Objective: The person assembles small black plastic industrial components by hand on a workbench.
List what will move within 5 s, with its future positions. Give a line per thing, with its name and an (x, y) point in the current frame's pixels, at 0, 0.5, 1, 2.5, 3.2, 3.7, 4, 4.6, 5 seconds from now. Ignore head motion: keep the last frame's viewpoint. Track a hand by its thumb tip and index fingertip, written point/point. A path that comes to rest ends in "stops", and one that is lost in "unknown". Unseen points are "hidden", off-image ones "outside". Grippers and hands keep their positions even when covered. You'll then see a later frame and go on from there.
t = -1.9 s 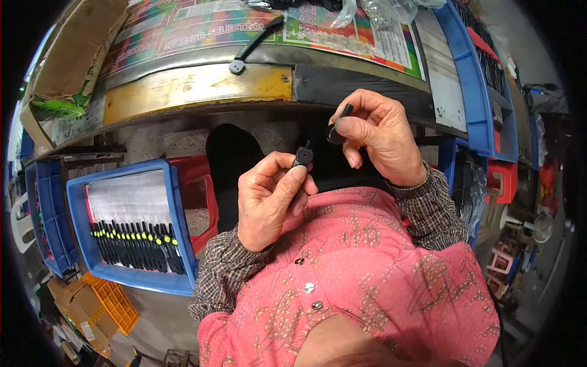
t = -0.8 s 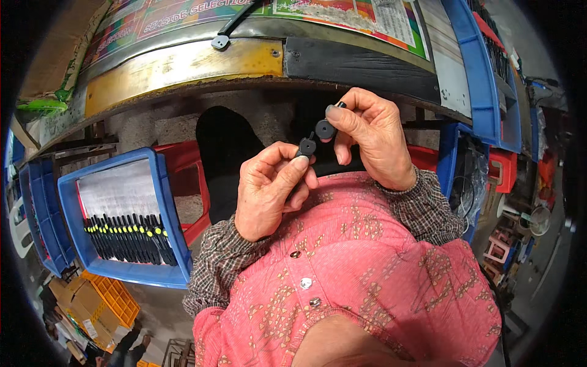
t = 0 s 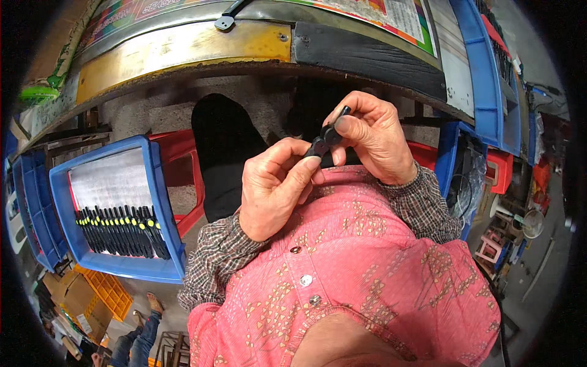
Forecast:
black compass legs with round hinge: (316, 150) (318, 154) (315, 157) (308, 147) (308, 144) (311, 142) (307, 136) (310, 114) (315, 114)
black compass head with stem: (333, 131) (331, 138) (328, 143) (310, 140) (309, 136) (315, 133) (311, 124) (311, 100) (317, 101)
left hand: (312, 159)/(317, 158) (318, 161)/(321, 158) (313, 165)/(310, 155) (305, 151)/(309, 158) (305, 148)/(310, 152) (310, 147)/(313, 149) (307, 141)/(310, 139) (309, 120)/(309, 119) (314, 121)/(314, 116)
right hand: (340, 117)/(337, 120) (334, 137)/(329, 131) (330, 141)/(323, 133) (311, 125)/(308, 135) (311, 123)/(305, 128) (314, 119)/(313, 132) (334, 122)/(327, 109) outside outside

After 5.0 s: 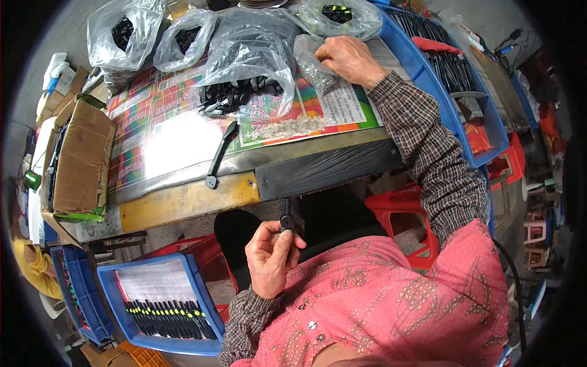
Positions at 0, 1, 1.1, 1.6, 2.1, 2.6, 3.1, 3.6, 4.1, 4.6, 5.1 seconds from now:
black compass legs with round hinge: (288, 227) (288, 225) (286, 225) (286, 229) (291, 231) (289, 233) (289, 232) (288, 232) (287, 234) (287, 234) (293, 238)
left hand: (287, 233)/(289, 228) (287, 231)/(288, 227) (286, 232)/(287, 228) (285, 237)/(287, 231) (290, 235)/(294, 232) (291, 238)/(294, 233) (294, 236)/(292, 230) (291, 237)/(290, 228) (291, 239)/(294, 231) (291, 238)/(291, 232) (295, 242)/(299, 237)
right hand: (325, 60)/(320, 55) (331, 50)/(326, 44) (333, 49)/(327, 43) (342, 63)/(338, 60) (304, 222)/(303, 215) (297, 229)/(298, 221) (295, 230)/(298, 223) (291, 226)/(295, 207) (288, 227)/(288, 222) (290, 226)/(287, 222) (293, 231)/(291, 224)

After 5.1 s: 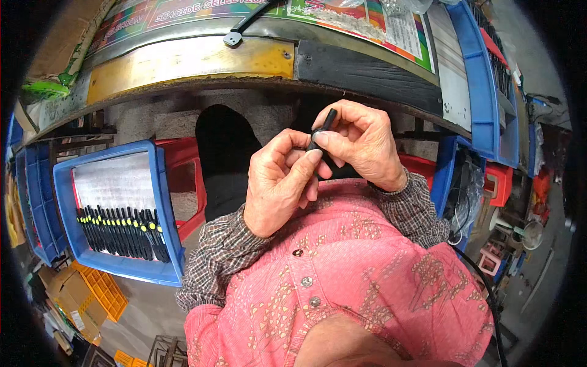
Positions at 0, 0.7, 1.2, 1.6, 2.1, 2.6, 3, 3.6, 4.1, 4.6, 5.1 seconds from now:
black compass legs with round hinge: (313, 146) (311, 136) (310, 128) (312, 123) (306, 118) (306, 118) (311, 121) (312, 122) (315, 125) (304, 134) (304, 135)
black compass head with stem: (323, 128) (331, 110) (326, 107) (320, 109) (313, 106) (313, 106) (317, 109) (319, 108) (321, 106) (308, 112) (309, 116)
black cap with yellow-green dot: hidden hidden hidden hidden hidden hidden outside (398, 51) (331, 111) (323, 126) (322, 124)
left hand: (316, 151)/(320, 147) (307, 141)/(314, 118) (300, 135)/(310, 113) (301, 133)/(309, 111) (299, 129)/(303, 108) (300, 129)/(304, 108) (304, 130)/(308, 110) (306, 131)/(311, 109) (308, 133)/(311, 110) (297, 137)/(300, 116) (299, 140)/(302, 120)
right hand: (318, 136)/(317, 127) (325, 117)/(320, 119) (344, 112)/(343, 117) (436, 1)/outside outside outside outside (407, 50)/(400, 47) (337, 115)/(338, 103) (322, 137)/(329, 113) (329, 140)/(331, 115)

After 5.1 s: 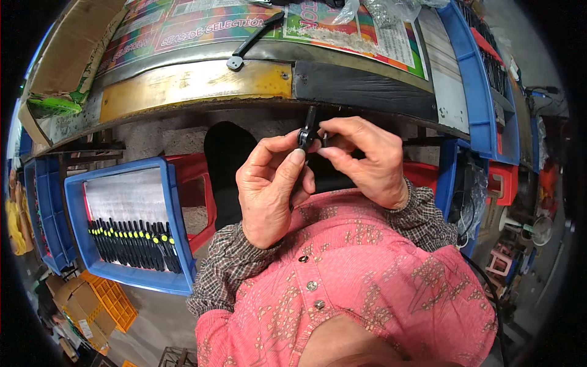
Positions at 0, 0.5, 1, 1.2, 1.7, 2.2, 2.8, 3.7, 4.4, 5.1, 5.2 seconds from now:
black compass legs with round hinge: (304, 149) (318, 148) (321, 146) (322, 145) (322, 145) (322, 145) (321, 147) (322, 149) (324, 150) (320, 154) (320, 155)
black compass head with stem: (307, 131) (322, 135) (325, 133) (325, 133) (326, 132) (326, 133) (327, 134) (328, 136) (329, 137) (325, 141) (325, 142)
black cap with yellow-green dot: (320, 138) (331, 143) (332, 139) (332, 139) (333, 137) (333, 137) (333, 139) (334, 140) (333, 143) (328, 148) (328, 148)
left hand: (299, 154)/(301, 135) (316, 155)/(317, 139) (318, 152)/(320, 137) (320, 153)/(321, 137) (320, 153)/(321, 135) (319, 154)/(320, 134) (319, 158)/(320, 136) (319, 158)/(320, 138) (320, 160)/(321, 139) (319, 164)/(320, 144) (316, 163)/(318, 144)
right hand: (328, 152)/(328, 129) (327, 155)/(334, 130) (327, 150)/(336, 128) (327, 150)/(337, 129) (326, 149)/(337, 128) (326, 149)/(337, 129) (328, 143)/(334, 140) (327, 141)/(337, 148) (333, 136)/(338, 139) (326, 139)/(328, 123) (329, 134)/(327, 122)

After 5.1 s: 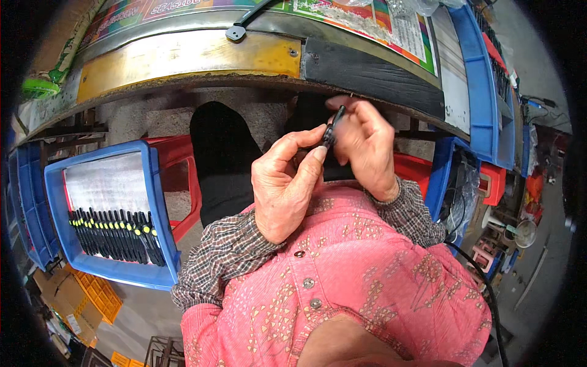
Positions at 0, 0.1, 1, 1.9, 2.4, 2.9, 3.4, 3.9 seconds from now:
black compass legs with round hinge: (325, 144) (325, 145) (315, 149) (304, 146) (308, 147) (313, 140) (308, 143) (295, 146)
black compass head with stem: (331, 129) (331, 131) (321, 134) (311, 129) (315, 129) (319, 125) (315, 125) (302, 126)
black cap with yellow-green dot: (333, 138) (334, 138) (325, 141) (315, 137) hidden hidden hidden hidden
left hand: (323, 154)/(325, 132) (320, 153)/(322, 133) (309, 160)/(312, 138) (303, 158)/(304, 136) (309, 158)/(310, 136) (310, 154)/(312, 134) (306, 157)/(309, 138) (291, 157)/(293, 137)
right hand: (332, 127)/(332, 109) (336, 123)/(332, 109) (322, 142)/(329, 120) (303, 146)/(323, 134) (307, 135)/(327, 136) (316, 136)/(323, 131) (317, 128)/(322, 131) (309, 129)/(311, 127)

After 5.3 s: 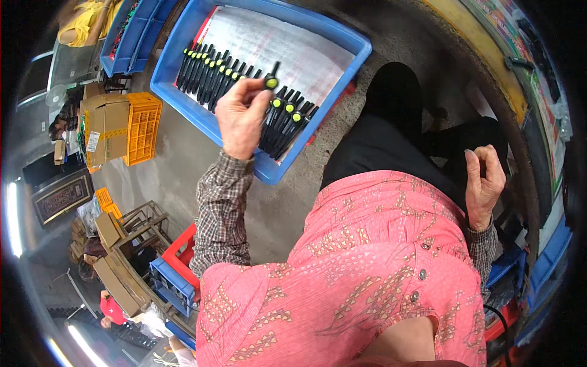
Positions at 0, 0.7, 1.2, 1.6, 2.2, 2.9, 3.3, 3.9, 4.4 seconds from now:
black compass legs with round hinge: (258, 97) (261, 120) (258, 122) hidden hidden hidden hidden hidden hidden
black compass head with stem: (272, 76) (270, 95) (268, 99) hidden hidden hidden hidden hidden hidden
black cap with yellow-green dot: (271, 83) (268, 100) (266, 105) hidden hidden hidden hidden hidden hidden
black compass leg with round end: (520, 64) (520, 64) (520, 64) (520, 64) (523, 66) (521, 53) (538, 73) (546, 111) (547, 106)
left hand: (268, 93)/(267, 83) (261, 108)/(262, 93) (256, 103)/(259, 98) (310, 34)/(315, 25) (509, 63)/(508, 53) (507, 40)/(514, 40) (529, 62)/(530, 51) (545, 96)/(539, 83) (546, 91)/(545, 95)
right hand: (470, 150)/(476, 158) (460, 153)/(468, 159) (458, 158)/(469, 162) (480, 159)/(492, 165) (495, 172)/(508, 178) unknown

